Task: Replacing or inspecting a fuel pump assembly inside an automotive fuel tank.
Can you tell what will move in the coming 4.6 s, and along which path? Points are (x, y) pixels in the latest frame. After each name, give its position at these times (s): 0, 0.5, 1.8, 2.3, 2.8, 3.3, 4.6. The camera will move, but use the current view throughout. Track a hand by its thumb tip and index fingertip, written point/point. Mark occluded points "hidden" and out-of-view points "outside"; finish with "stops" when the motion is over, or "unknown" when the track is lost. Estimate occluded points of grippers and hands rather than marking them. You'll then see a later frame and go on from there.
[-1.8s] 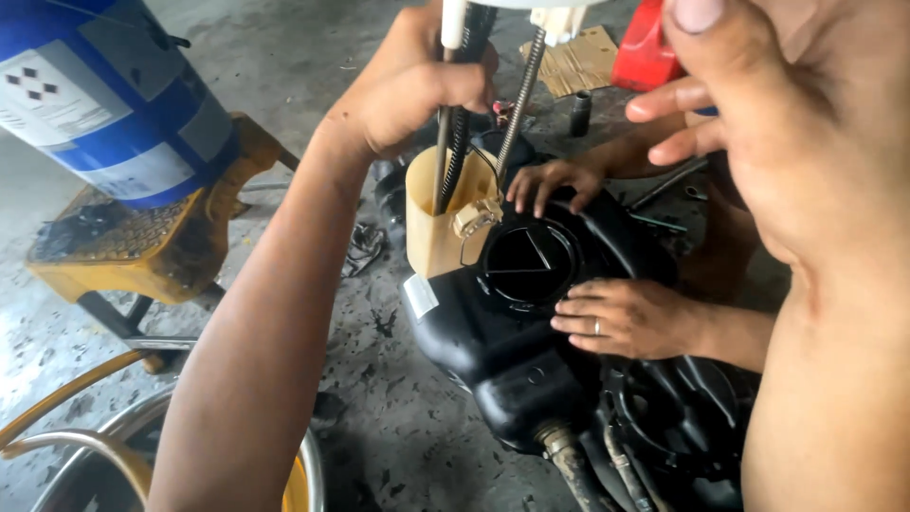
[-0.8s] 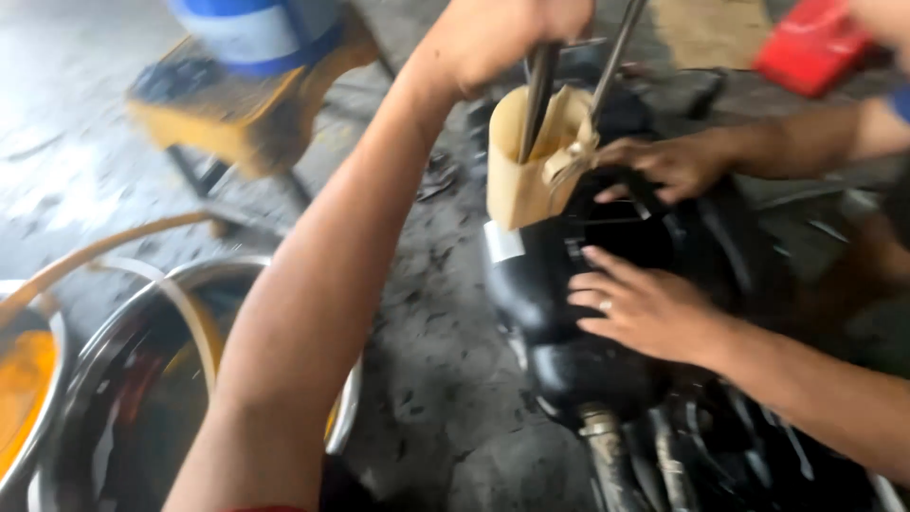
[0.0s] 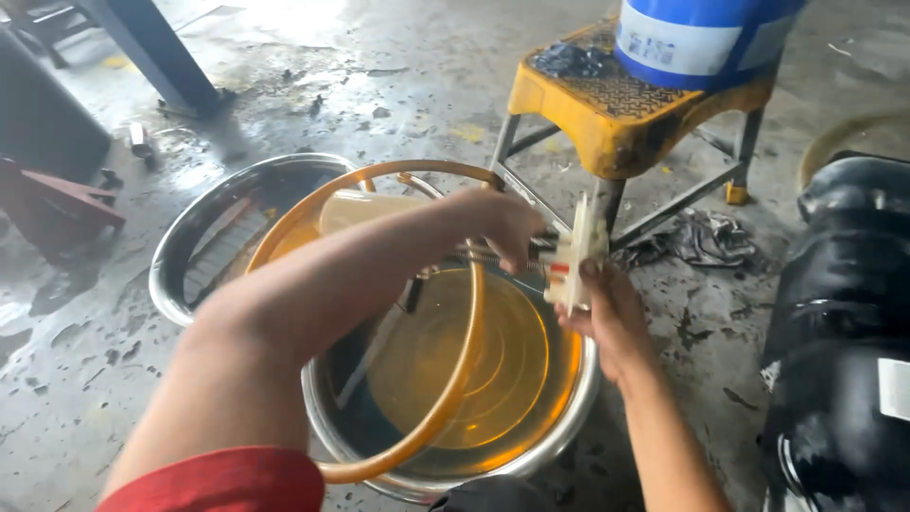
white fuel pump assembly: (476, 245) (447, 241) (671, 162) outside outside outside outside
left hand: (507, 271)/(522, 252) (481, 277)/(524, 264) (649, 200)/(677, 146) outside outside outside outside
right hand: (589, 265)/(578, 264) (556, 280)/(538, 282) (812, 180)/(878, 47) outside outside outside outside

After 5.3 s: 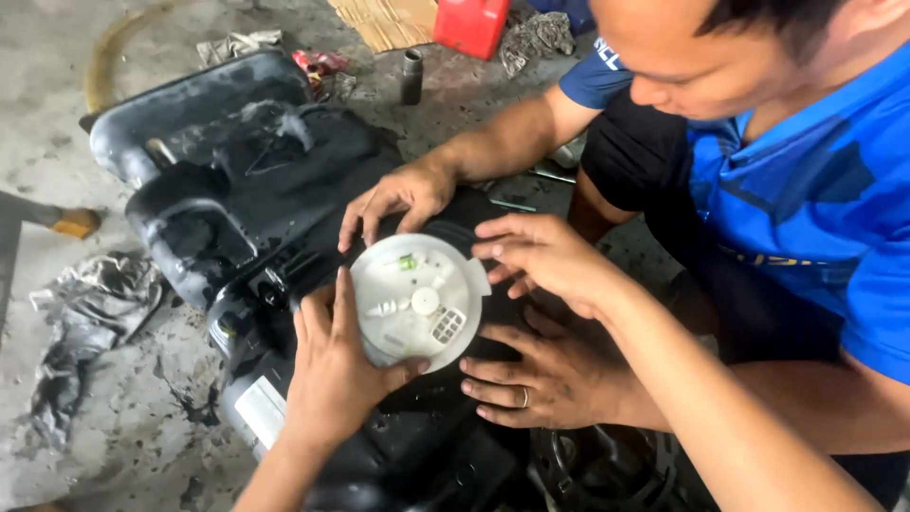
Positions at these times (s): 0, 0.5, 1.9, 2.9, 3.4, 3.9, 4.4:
white fuel pump assembly: (417, 303) (456, 276) (483, 246) (473, 211) (480, 225) (486, 232) (491, 245)
left hand: (423, 377)/(343, 273) (454, 353)/(409, 257) (447, 277)/(432, 267) (420, 229)/(379, 236) (436, 240)/(416, 264) (438, 238)/(413, 245) (449, 256)/(403, 286)
right hand: (497, 250)/(480, 235) (537, 278)/(535, 268) (516, 345)/(544, 358) (471, 235)/(520, 178) (480, 235)/(536, 188) (490, 258)/(549, 205) (498, 263)/(543, 205)

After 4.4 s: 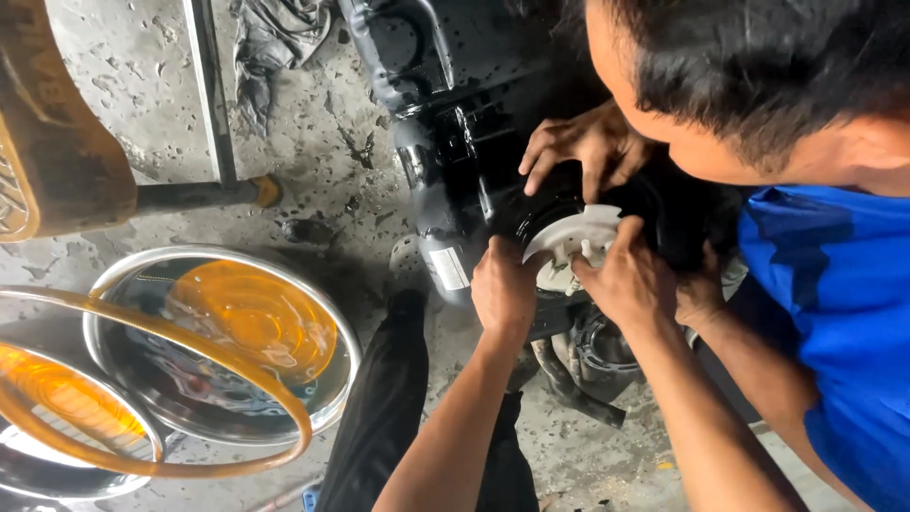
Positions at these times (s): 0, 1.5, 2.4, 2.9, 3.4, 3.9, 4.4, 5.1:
white fuel pump assembly: (576, 252) (566, 246) (569, 240) (572, 237) (566, 233) (572, 235) (570, 228) (557, 219)
left hand: (549, 256)/(515, 257) (532, 256)/(509, 242) (543, 263)/(520, 252) (541, 258)/(516, 248) (539, 258)/(509, 237) (536, 255)/(504, 242) (538, 252)/(505, 238) (523, 241)/(488, 213)
right hand: (574, 258)/(624, 229) (600, 223)/(627, 218) (615, 209)/(630, 202) (617, 212)/(628, 205) (620, 210)/(630, 208) (625, 213)/(630, 211) (626, 211)/(626, 203) (602, 249)/(597, 249)

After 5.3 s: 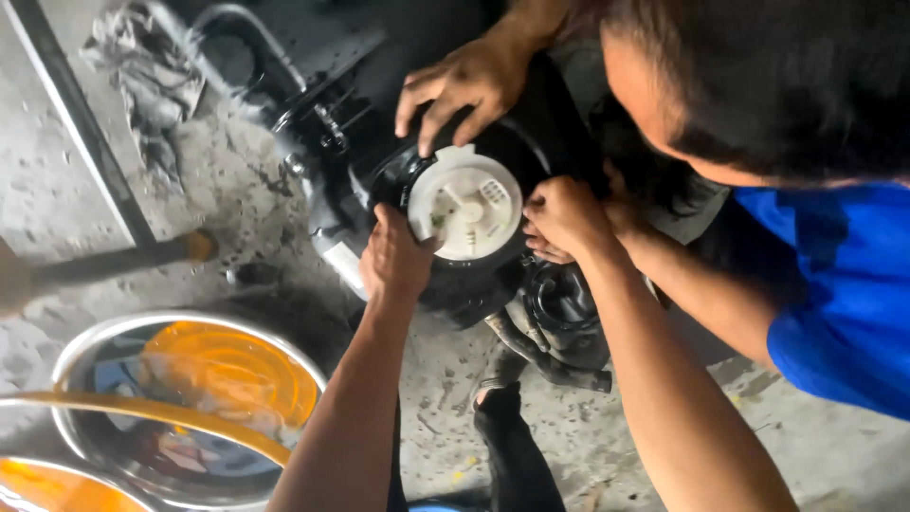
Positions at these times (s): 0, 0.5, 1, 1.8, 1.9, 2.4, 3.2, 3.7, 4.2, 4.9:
white fuel pump assembly: (465, 206) (471, 195) (471, 194) (473, 202) (469, 199) (468, 178) (477, 194) (485, 202) (493, 215) (494, 193)
left hand: (440, 237)/(394, 224) (447, 233)/(399, 215) (441, 226)/(404, 211) (446, 226)/(401, 214) (447, 228)/(399, 216) (451, 224)/(403, 206) (450, 215)/(413, 210) (455, 220)/(420, 209) (449, 238)/(419, 230) (473, 215)/(436, 204)
right hand: (539, 198)/(525, 214) (509, 165)/(523, 174) (512, 165)/(531, 169) (511, 172)/(529, 179) (512, 177)/(531, 183) (525, 127)/(545, 150) (543, 126)/(551, 153) (545, 129)/(557, 153) (545, 123)/(565, 136) (563, 136)/(574, 149)

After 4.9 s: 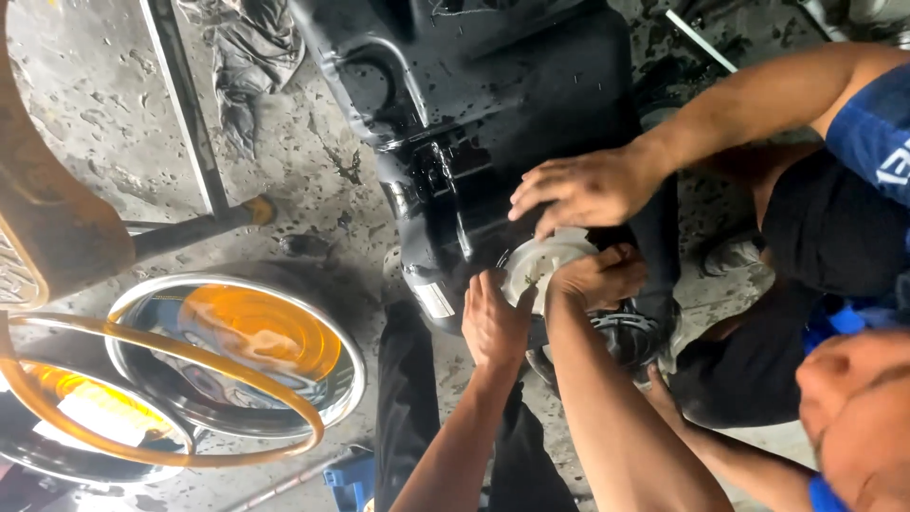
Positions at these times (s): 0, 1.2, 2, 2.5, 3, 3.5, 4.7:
white fuel pump assembly: (550, 273) (562, 284) (560, 257) (560, 263) (556, 274) (566, 227) (553, 272)
black lock ring: (621, 334) (621, 334) (621, 334) (621, 334) (621, 334) (621, 334) (536, 215)
left hand: (531, 292)/(500, 272) (518, 312)/(489, 308) (524, 332)/(509, 339) (513, 314)/(505, 328) (516, 323)/(509, 332) (512, 307)/(503, 318) (566, 228)/(583, 195)
right hand: (625, 243)/(626, 251) (641, 257)/(670, 270) (633, 228)/(643, 239) (629, 227)/(638, 236) (624, 239)/(639, 248) (598, 186)/(640, 198) (651, 245)/(643, 254)

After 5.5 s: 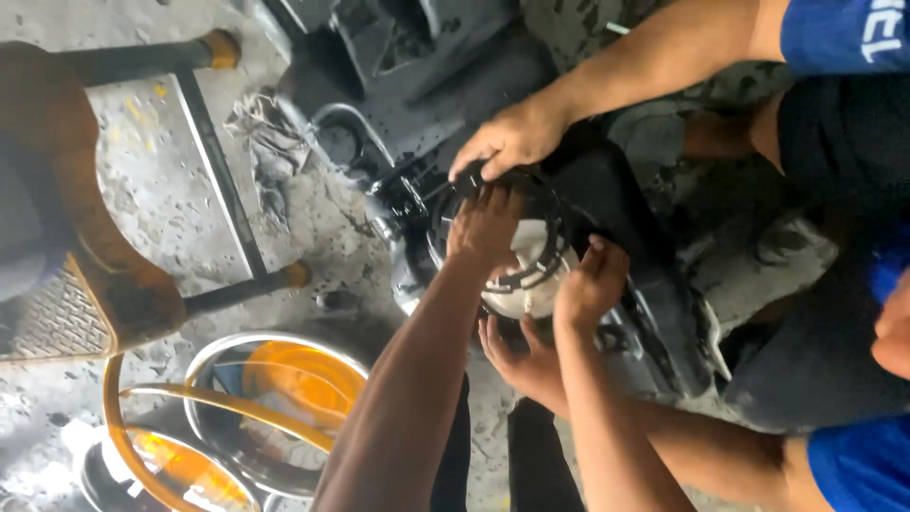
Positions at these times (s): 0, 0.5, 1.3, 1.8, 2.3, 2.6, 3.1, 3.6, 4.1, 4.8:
white fuel pump assembly: (528, 270) (507, 238) (503, 242) (507, 246) stops
black lock ring: (498, 230) (485, 224) (491, 241) (496, 245) (493, 248) (503, 247) stops
left hand: (507, 257)/(509, 184) (497, 240)/(495, 202) (473, 251)/(464, 230) (472, 272)/(413, 234) (490, 269)/(414, 233) (498, 262)/(412, 232) (498, 261)/(415, 231) (498, 263)/(416, 233) (497, 264)/(417, 234) (499, 262)/(427, 217)
right hand: (605, 239)/(603, 239) (506, 251)/(596, 189) (500, 242)/(575, 197) (505, 247)/(579, 188) (499, 247)/(571, 190) (507, 250)/(579, 188) (506, 249)/(574, 186) (507, 251)/(575, 178) stops

